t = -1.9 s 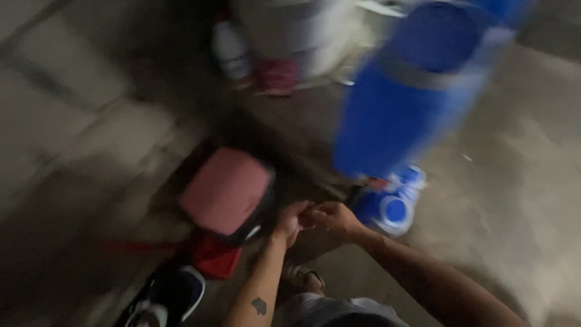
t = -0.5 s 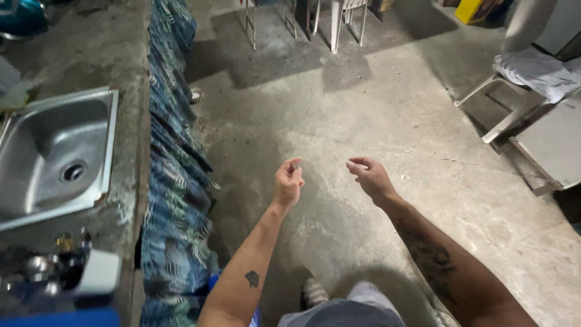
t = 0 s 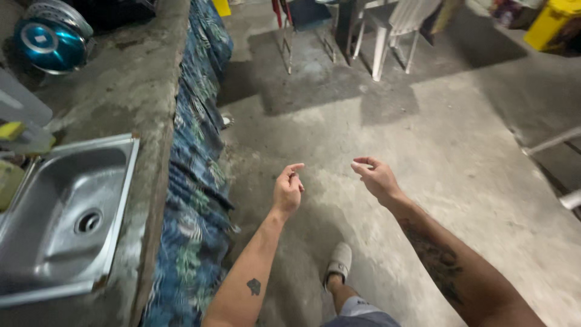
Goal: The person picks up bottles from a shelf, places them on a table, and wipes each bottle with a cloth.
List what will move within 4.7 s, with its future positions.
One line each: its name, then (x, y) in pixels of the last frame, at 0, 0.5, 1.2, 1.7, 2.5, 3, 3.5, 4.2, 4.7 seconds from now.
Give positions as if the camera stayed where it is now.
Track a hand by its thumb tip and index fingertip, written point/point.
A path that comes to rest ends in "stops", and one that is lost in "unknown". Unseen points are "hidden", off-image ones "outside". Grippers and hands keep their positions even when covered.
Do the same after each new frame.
left hand: (295, 175)/(303, 166) (271, 90)/(274, 83) (244, 12)/(247, 14) outside outside outside outside outside outside
right hand: (354, 165)/(354, 162) (306, 72)/(306, 74) outside/(269, 1) outside outside outside outside outside outside

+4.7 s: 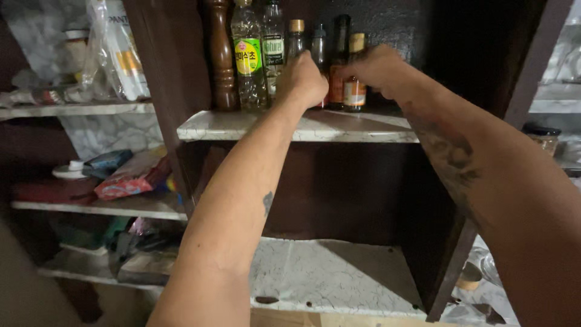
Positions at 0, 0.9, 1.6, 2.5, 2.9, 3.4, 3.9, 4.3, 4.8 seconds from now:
small clear bottle with gold cap: (355, 75) (360, 77) (395, 93) hidden hidden hidden hidden hidden hidden
small orange-label sauce bottle with black cap: (339, 67) (337, 66) (363, 78) hidden hidden hidden hidden hidden hidden
small red-label bottle with black cap: (320, 69) (319, 66) (339, 81) hidden hidden hidden hidden hidden hidden
left hand: (318, 79)/(307, 59) (326, 59)/(313, 61) (352, 45)/(339, 42) unknown
right hand: (338, 78)/(357, 76) (336, 77)/(348, 72) (365, 71)/(384, 53) unknown

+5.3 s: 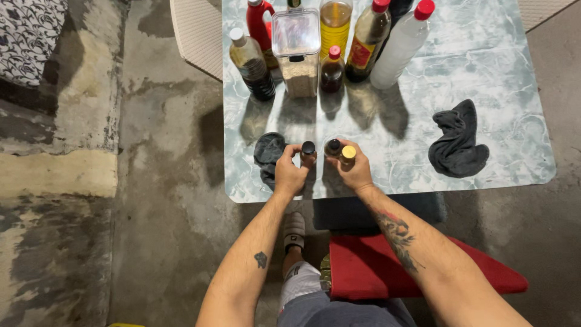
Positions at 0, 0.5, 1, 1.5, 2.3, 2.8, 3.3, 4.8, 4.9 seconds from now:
small clear bottle with gold cap: (347, 158) (349, 165) (349, 166) (349, 166) (349, 166) (349, 166) (324, 198) (214, 282) (213, 284)
dark gray cloth: (270, 156) (275, 159) (275, 172) (319, 199) (333, 197) (310, 226) (290, 225) (234, 285) (228, 290)
left hand: (314, 156)/(304, 149) (291, 179)/(285, 164) (285, 184)/(279, 176) (320, 195)/(314, 194) (312, 195)/(304, 200) (296, 217)/(306, 212) (279, 220)/(289, 211) (224, 275)/(221, 255) (221, 282)/(216, 262)
right hand: (330, 158)/(337, 142) (333, 161)/(343, 140) (341, 178)/(360, 151) (317, 213)/(321, 186) (365, 193)/(355, 184) (351, 172)/(361, 149) (320, 200)/(327, 180) (240, 293)/(232, 262) (238, 297)/(230, 260)

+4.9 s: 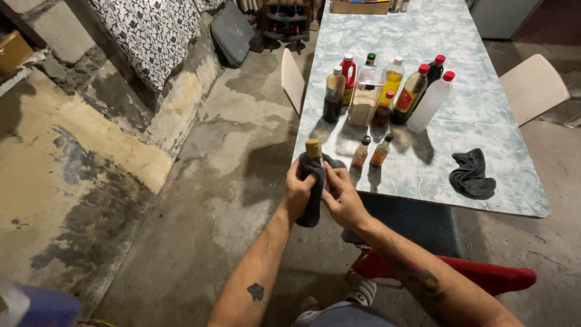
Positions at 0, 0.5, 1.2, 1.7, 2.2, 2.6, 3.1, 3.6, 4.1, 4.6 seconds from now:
small clear bottle with gold cap: (313, 168) (305, 167) (310, 160) (321, 153) (331, 159) (337, 160) (338, 163) (353, 156) (366, 161) (417, 154)
dark gray cloth: (311, 191) (312, 184) (312, 178) (318, 180) (318, 188) (318, 184) (320, 186) (327, 183) (343, 183) (336, 180)
left hand: (317, 171)/(315, 160) (312, 161)/(307, 155) (311, 151)/(316, 150) (317, 159)/(321, 153) (322, 173)/(326, 166) (313, 156)/(326, 155) (312, 163)/(321, 159) (317, 159)/(326, 154) (335, 164)/(342, 162) (322, 169)/(334, 166)
right hand: (321, 190)/(323, 163) (316, 191)/(318, 171) (317, 193)/(316, 180) (322, 184)/(321, 173) (335, 167)/(343, 150) (325, 173)/(331, 151) (326, 170)/(333, 152) (343, 166)/(353, 154) (354, 168)/(364, 153) (407, 155)/(416, 149)

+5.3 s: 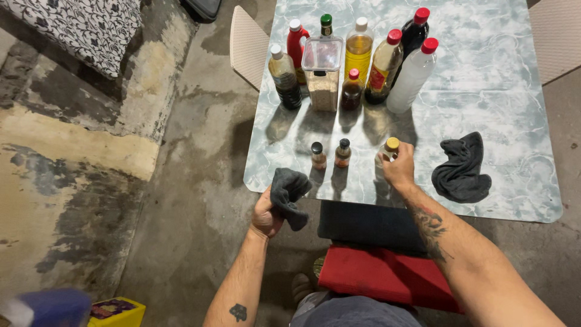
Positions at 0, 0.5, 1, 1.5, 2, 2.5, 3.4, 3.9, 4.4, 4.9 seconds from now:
small orange-label sauce bottle with black cap: (342, 153) (342, 153) (344, 163) (290, 204) (251, 226) (228, 239) (229, 227) (213, 234) (195, 230) (205, 222)
dark gray cloth: (290, 196) (287, 196) (270, 210) (275, 212) (238, 230) (211, 249) (205, 235) (210, 262) (202, 255) (210, 233)
left hand: (279, 192)/(293, 173) (274, 194)/(285, 177) (262, 204)/(269, 189) (269, 199)/(275, 195) (233, 215)/(237, 217) (202, 234)/(212, 235) (193, 224)/(205, 223) (195, 247)/(220, 233) (180, 235)/(197, 218) (203, 223)/(204, 214)
right hand: (379, 154)/(393, 144) (337, 170)/(355, 143) (335, 163)/(343, 162) (287, 218)/(288, 204) (249, 234)/(252, 224) (233, 250)/(238, 243) (214, 235)/(217, 211) (205, 236)/(208, 221) (192, 235)/(193, 218) (200, 226)/(206, 207)

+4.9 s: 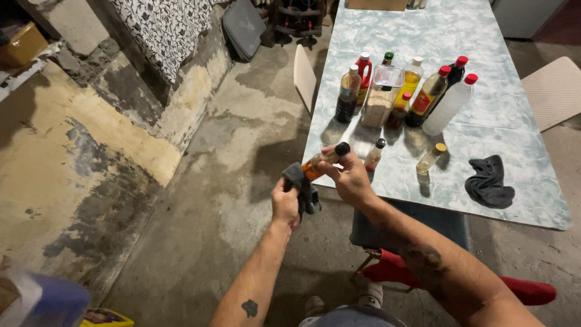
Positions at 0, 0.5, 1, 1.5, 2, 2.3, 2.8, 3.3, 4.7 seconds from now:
small orange-label sauce bottle with black cap: (323, 163) (326, 168) (327, 178) (317, 179) (304, 173) (310, 177) (331, 170) (366, 154) (434, 137)
dark gray cloth: (301, 189) (320, 209) (317, 216) (324, 208) (316, 186) (324, 198) (334, 186) (370, 171) (406, 173)
left hand: (298, 179)/(299, 172) (310, 177)/(324, 181) (320, 186)/(329, 187) (319, 192)/(327, 182) (308, 172)/(310, 158) (318, 168)/(319, 162) (330, 162)/(332, 159) (365, 146)/(369, 146) (407, 159)/(404, 154)
right hand: (321, 164)/(323, 152) (325, 171)/(327, 170) (327, 191)/(312, 177) (326, 185)/(317, 169) (332, 191)/(331, 188) (336, 198)/(326, 198) (336, 198)/(334, 185) (374, 182)/(372, 172) (433, 134)/(432, 130)

